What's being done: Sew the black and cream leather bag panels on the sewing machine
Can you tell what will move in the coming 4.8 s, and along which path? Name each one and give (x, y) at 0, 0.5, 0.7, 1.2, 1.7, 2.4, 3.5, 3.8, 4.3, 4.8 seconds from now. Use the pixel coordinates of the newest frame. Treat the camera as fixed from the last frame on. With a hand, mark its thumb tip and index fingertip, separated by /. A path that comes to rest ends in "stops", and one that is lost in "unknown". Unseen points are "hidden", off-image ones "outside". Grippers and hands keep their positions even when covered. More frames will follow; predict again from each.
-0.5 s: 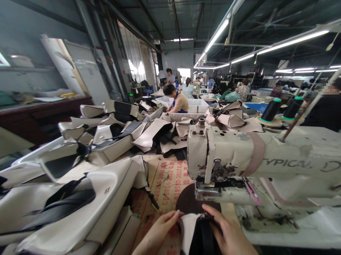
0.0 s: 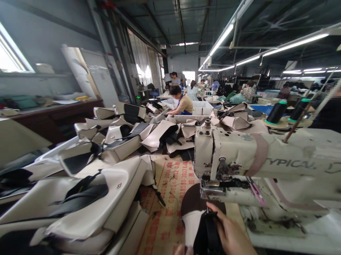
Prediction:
black and cream leather bag panel: (201, 234) (199, 237) (197, 235) (198, 229) (196, 233) (199, 245) (202, 239) (200, 240) (203, 242) (204, 237)
right hand: (217, 220)/(207, 204) (219, 229)/(204, 209) (216, 229)/(204, 208) (215, 224)/(205, 205) (217, 230)/(205, 206) (212, 224)/(201, 209) (212, 222)/(207, 220) (215, 222)/(203, 214) (214, 220)/(207, 220) (211, 216)/(204, 213)

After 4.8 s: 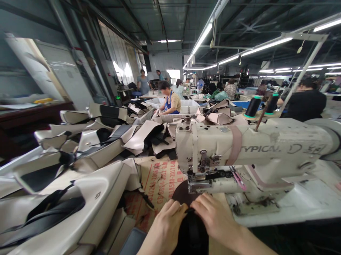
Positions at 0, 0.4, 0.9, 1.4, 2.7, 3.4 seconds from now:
black and cream leather bag panel: (191, 234) (190, 241) (187, 246) (185, 247) (189, 239) (177, 254)
left hand: (183, 215)/(189, 219) (182, 223)/(192, 212) (173, 228)/(185, 203) (175, 228)/(186, 209) unknown
right hand: (198, 212)/(191, 210) (196, 212)/(194, 213) (195, 211)/(193, 213) (196, 208)/(193, 209) (198, 203)/(194, 205) (197, 207)/(192, 209)

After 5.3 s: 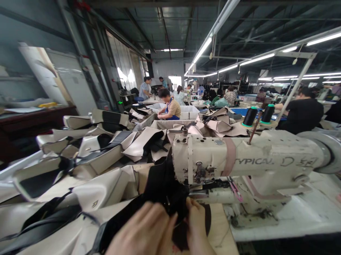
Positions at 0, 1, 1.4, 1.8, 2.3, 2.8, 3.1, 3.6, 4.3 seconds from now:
black and cream leather bag panel: (141, 207) (144, 207) (143, 213) (141, 213) (140, 212) (141, 213) (141, 214) (141, 214) (143, 211)
left hand: (178, 223)/(180, 218) (181, 187)/(182, 202) stops
right hand: (187, 196)/(182, 199) (188, 195)/(183, 198) (188, 194)/(185, 202) (190, 194)/(189, 203) (250, 196)/(251, 189) (285, 206)/(292, 189) (284, 215)/(288, 199) (294, 206)/(294, 192) (188, 194)/(185, 201)

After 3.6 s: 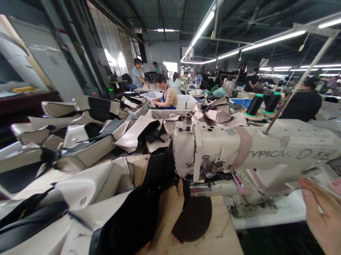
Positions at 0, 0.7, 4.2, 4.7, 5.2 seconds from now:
black and cream leather bag panel: (134, 212) (137, 209) (136, 196) (121, 214) (102, 237)
left hand: (181, 183)/(181, 196) (181, 183)/(181, 194) (178, 198)/(177, 186) unknown
right hand: (303, 201)/(303, 186) (187, 189)/(185, 196) unknown

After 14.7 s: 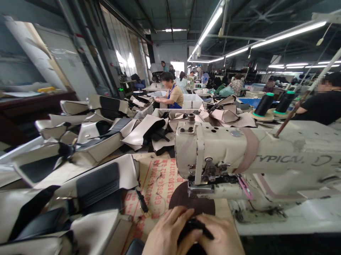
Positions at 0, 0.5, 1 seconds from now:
black and cream leather bag panel: (193, 237) (195, 238) (194, 244)
right hand: (200, 229)/(192, 223) (205, 233)/(199, 214) (200, 232)/(197, 227)

